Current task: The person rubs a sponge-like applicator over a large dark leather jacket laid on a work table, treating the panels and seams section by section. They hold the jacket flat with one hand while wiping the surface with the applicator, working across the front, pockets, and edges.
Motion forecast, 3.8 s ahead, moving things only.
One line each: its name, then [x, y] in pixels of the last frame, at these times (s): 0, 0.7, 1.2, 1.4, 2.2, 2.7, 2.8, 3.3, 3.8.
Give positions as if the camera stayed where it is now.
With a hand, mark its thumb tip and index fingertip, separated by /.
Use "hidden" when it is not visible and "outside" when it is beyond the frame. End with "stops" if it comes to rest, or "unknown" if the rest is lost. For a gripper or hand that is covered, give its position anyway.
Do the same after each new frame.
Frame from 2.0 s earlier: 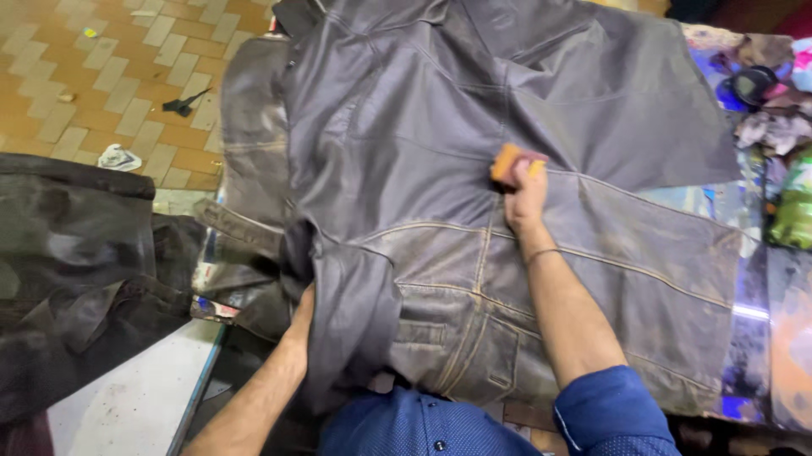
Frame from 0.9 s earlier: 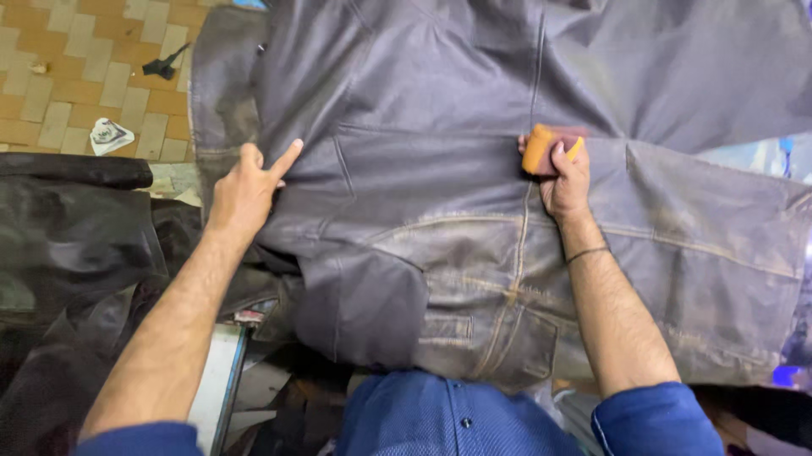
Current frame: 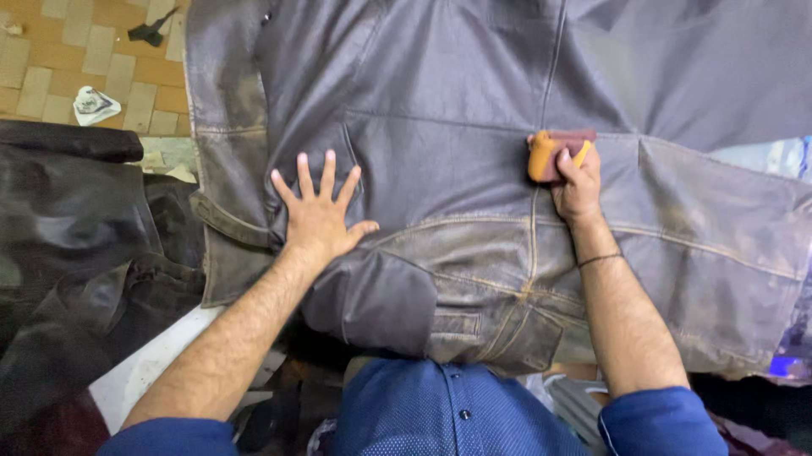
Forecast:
orange and maroon applicator pad: [560, 155] [612, 153] [538, 148] [426, 123] [373, 96] [463, 110] [487, 110] [448, 99] [512, 118]
large gray-brown leather jacket: [501, 146] [492, 136] [477, 123] [459, 113] [430, 103] [428, 96] [427, 96] [426, 89] [433, 91]
left hand: [373, 228]/[356, 169] [396, 164]/[382, 110] [374, 135]/[373, 89] [328, 117]/[326, 63] [292, 96]/[291, 35] [291, 98]/[292, 38] [290, 99]/[293, 39] [290, 97]/[292, 42] [302, 115]/[311, 66]
right hand: [565, 143]/[550, 127] [636, 147]/[628, 129] [528, 144]/[539, 125] [431, 134]/[433, 104] [370, 100]/[357, 75] [456, 113]/[449, 96] [481, 115]/[472, 95] [441, 96]/[438, 88] [511, 124]/[506, 104]

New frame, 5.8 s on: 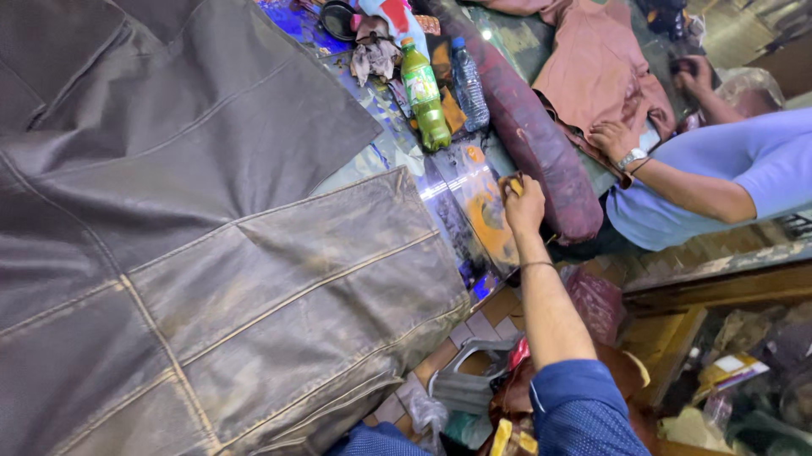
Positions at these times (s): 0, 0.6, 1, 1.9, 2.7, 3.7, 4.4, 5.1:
orange and maroon applicator pad: [511, 187] [496, 215] [521, 196] [255, 336] [216, 384] outside [127, 335] outside
large gray-brown leather jacket: [165, 253] [165, 253] [165, 253] outside outside outside outside outside
right hand: [501, 184]/[510, 175] [503, 214]/[488, 201] [510, 204]/[505, 190] [252, 332]/[253, 307] [212, 381]/[218, 355] outside [114, 361]/[118, 337] outside

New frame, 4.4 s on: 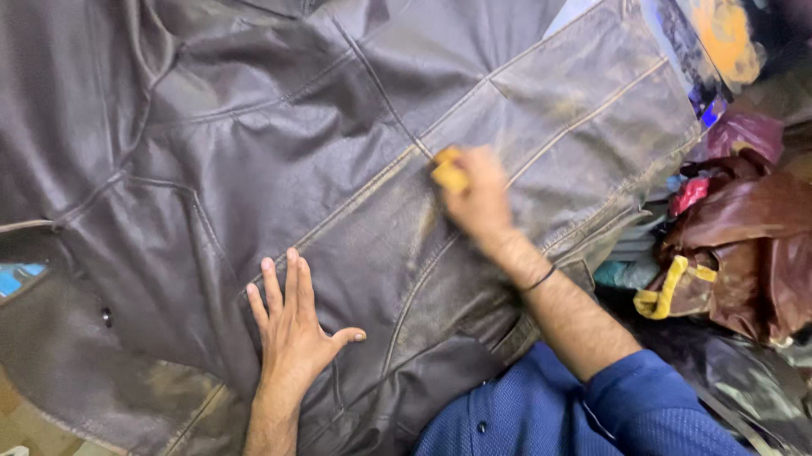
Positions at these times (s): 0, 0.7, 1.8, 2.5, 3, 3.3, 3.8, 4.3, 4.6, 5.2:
orange and maroon applicator pad: [448, 171] [307, 316] [305, 303] [283, 262] [413, 170] [301, 312] [461, 139] [438, 162] [449, 244] [414, 251]
large gray-brown leather jacket: [374, 200] [392, 188] [391, 175] [395, 164] [394, 160] [395, 155] [388, 158] [389, 159] [392, 163] [395, 167]
left hand: [363, 333]/[296, 255] [334, 346]/[252, 298] [287, 350]/[228, 318] [376, 329]/[286, 328] [364, 319]/[271, 323] [360, 313]/[274, 305] [357, 301]/[279, 303] [341, 309]/[274, 301] [391, 307]/[349, 282] [394, 331]/[340, 295]
right hand: [441, 195]/[444, 173] [326, 288]/[316, 265] [321, 291]/[300, 284] [305, 275]/[288, 273] [415, 180]/[394, 169] [322, 289]/[306, 281] [462, 145]/[455, 128] [446, 151]/[437, 133] [469, 218]/[458, 223] [430, 256]/[413, 263]

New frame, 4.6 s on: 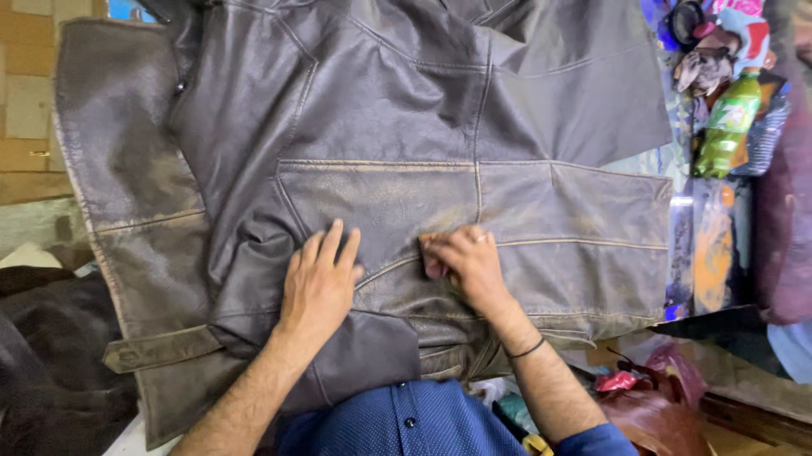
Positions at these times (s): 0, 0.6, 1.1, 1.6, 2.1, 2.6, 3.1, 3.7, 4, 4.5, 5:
orange and maroon applicator pad: [434, 253] [408, 235] [370, 263] [403, 225] [308, 296] [302, 302] [301, 255] [342, 214] [305, 200] [315, 177] [287, 196]
large gray-brown leather jacket: [425, 180] [412, 179] [406, 178] [421, 183] [424, 178] [418, 175] stops
left hand: [355, 268]/[340, 224] [343, 288]/[328, 226] [283, 269]/[273, 211] [328, 353]/[305, 320] [344, 353]/[308, 321] [296, 327]/[246, 291] [303, 334]/[241, 292] [281, 270]/[282, 240] [287, 291]/[254, 229] [279, 242]/[266, 188] [272, 246]/[235, 155]
right hand: [462, 245]/[453, 242] [416, 249]/[401, 243] [393, 263]/[377, 259] [394, 243]/[383, 234] [318, 281]/[300, 272] [315, 295]/[292, 288] [306, 282]/[280, 270] [340, 232]/[333, 206] [313, 222]/[292, 205] [324, 198]/[305, 177] [295, 191]/[287, 173]

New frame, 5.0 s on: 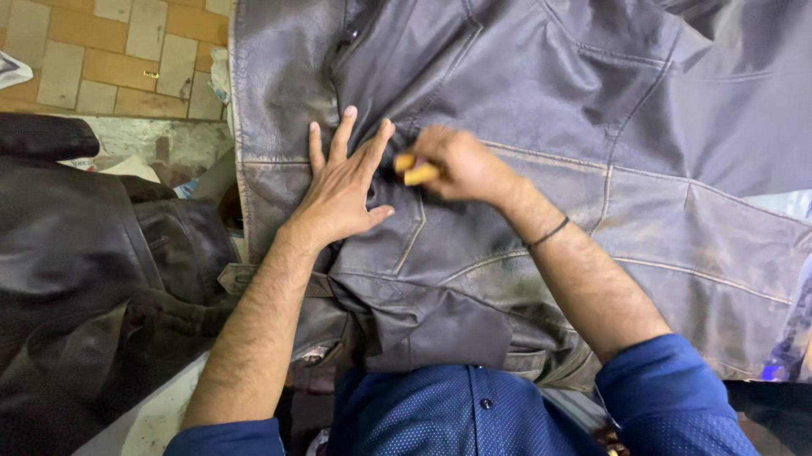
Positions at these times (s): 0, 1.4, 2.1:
orange and maroon applicator pad: [415, 168] [421, 138] [476, 191]
left hand: [389, 216]/[384, 119] [377, 214]/[380, 189] [383, 253]/[379, 216]
right hand: [423, 165]/[421, 146] [413, 164]/[402, 141] [478, 211]/[466, 193]

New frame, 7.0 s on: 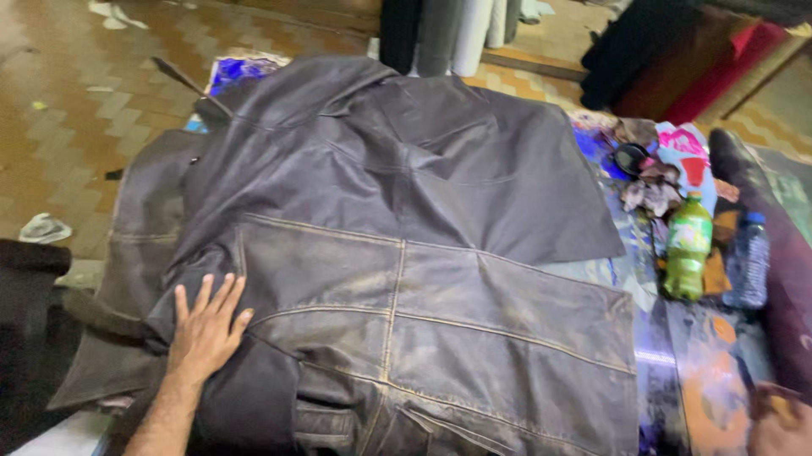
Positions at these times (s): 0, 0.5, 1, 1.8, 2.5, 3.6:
orange and maroon applicator pad: [769, 405] [712, 384] [649, 361] [348, 328] [280, 340] [283, 265]
large gray-brown leather jacket: [374, 247] [372, 250] [356, 251] [347, 251] [350, 262] [348, 269]
left hand: [248, 315]/[237, 278] [201, 310]/[195, 286] [185, 310]/[189, 291] [238, 315]/[236, 280] [223, 306]/[219, 282] [214, 309]/[208, 281]

